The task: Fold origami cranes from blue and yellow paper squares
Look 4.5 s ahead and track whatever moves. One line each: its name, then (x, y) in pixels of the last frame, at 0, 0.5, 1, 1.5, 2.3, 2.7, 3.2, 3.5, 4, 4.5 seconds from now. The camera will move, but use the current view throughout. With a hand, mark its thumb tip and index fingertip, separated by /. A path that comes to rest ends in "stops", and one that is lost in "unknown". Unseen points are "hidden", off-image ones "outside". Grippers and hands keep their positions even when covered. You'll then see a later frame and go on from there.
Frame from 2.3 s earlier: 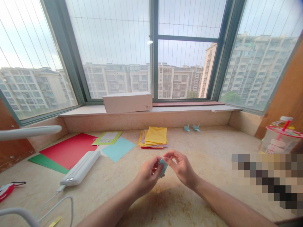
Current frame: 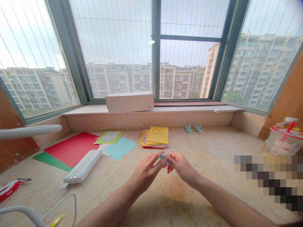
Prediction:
light blue origami crane: (164, 158) (165, 160) (163, 158) (164, 166) (162, 165) (164, 165) (166, 160) (161, 156) (162, 159) (164, 159)
left hand: (162, 166)/(168, 158) (162, 168)/(171, 161) (161, 166)/(167, 160) (163, 161)/(163, 151) (165, 160)/(161, 148) (165, 160)/(161, 149) (166, 164)/(168, 154) (162, 158)/(163, 162) stops
right hand: (165, 155)/(163, 163) (166, 160)/(165, 170) (167, 157)/(164, 164) (164, 157)/(162, 160) (162, 161)/(160, 158) (163, 161)/(161, 162) (167, 152)/(163, 154) (163, 160)/(160, 156) (164, 157)/(162, 157) (165, 155)/(165, 151)

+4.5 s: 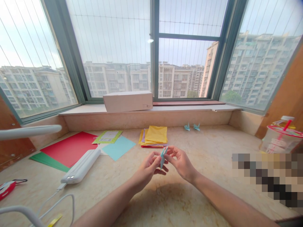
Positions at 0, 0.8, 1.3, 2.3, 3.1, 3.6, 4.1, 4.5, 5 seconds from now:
light blue origami crane: (163, 158) (158, 157) (158, 157) (159, 160) (158, 163) (158, 160) (159, 161) (159, 160) (157, 158)
left hand: (161, 157)/(163, 160) (162, 156)/(162, 162) (162, 157)/(162, 161) (165, 164)/(164, 166) (161, 169)/(161, 169) (162, 163)/(162, 165) (161, 164)/(161, 167) (160, 164)/(161, 166) (162, 160)/(161, 163)
right hand: (164, 155)/(163, 150) (165, 156)/(165, 151) (165, 158)/(165, 159) (166, 161)/(163, 161) (164, 167)/(163, 167) (165, 163)/(164, 165) (165, 166)/(164, 169) (165, 165)/(165, 169) (166, 160)/(163, 162)

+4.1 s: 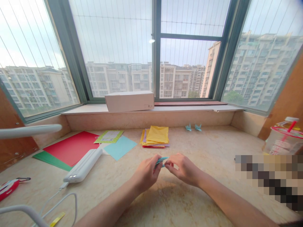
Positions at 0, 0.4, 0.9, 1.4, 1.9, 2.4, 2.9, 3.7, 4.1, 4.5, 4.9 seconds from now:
light blue origami crane: (161, 161) (161, 160) (159, 158) (155, 143) (156, 145) (158, 149) (157, 146) stops
left hand: (163, 164)/(163, 167) (162, 164)/(163, 166) (164, 160)/(163, 163) (160, 147)/(158, 148) (160, 146)/(160, 149) (162, 150)/(163, 153) (162, 147)/(162, 149) (161, 146)/(162, 150) (162, 146)/(161, 150) (162, 147)/(162, 150) (162, 146)/(162, 152)
right hand: (166, 166)/(166, 170) (167, 165)/(167, 169) (168, 160)/(165, 162) (160, 146)/(161, 146) (161, 144)/(158, 144) (162, 148)/(160, 146) (165, 150)/(161, 149) (165, 151)/(161, 149) (164, 153)/(161, 150) (166, 152)/(162, 150) (166, 150)/(164, 150)

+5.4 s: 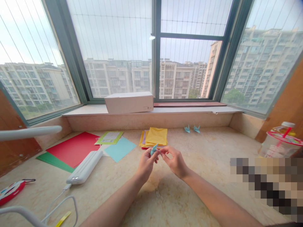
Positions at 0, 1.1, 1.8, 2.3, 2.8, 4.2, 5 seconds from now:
light blue origami crane: (154, 150) (155, 151) (156, 150) (154, 151) (155, 153) (153, 152) (161, 149)
right hand: (162, 154)/(160, 152) (163, 154)/(160, 154) (163, 152)/(162, 154) (162, 152)/(160, 152) (162, 153)/(161, 155) (161, 156)/(161, 154) (166, 149)/(165, 150)

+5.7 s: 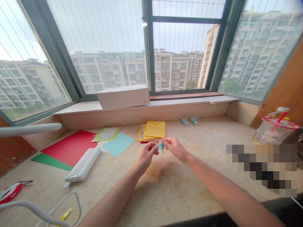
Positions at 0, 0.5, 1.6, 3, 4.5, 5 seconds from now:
light blue origami crane: (161, 146) (163, 144) (164, 142) (156, 139) (162, 140) (163, 138)
right hand: (161, 140)/(158, 144) (165, 137)/(165, 138) (169, 132)/(166, 135) (166, 138)/(165, 135) (165, 139)/(165, 141) (166, 137)/(166, 139)

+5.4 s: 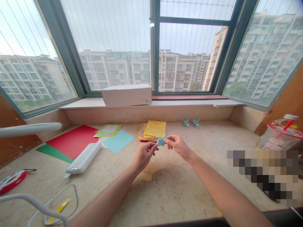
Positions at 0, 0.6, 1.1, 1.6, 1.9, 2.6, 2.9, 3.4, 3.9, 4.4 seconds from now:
light blue origami crane: (161, 142) (161, 142) (176, 121) (177, 124) stops
left hand: (158, 145)/(158, 148) (158, 146)/(159, 149) (157, 152)/(156, 158) stops
right hand: (164, 140)/(164, 142) (163, 141)/(163, 139) (178, 119)/(177, 120) (177, 121)/(177, 120) (180, 122)/(179, 122) (184, 124)/(182, 123) (181, 122)/(181, 122) stops

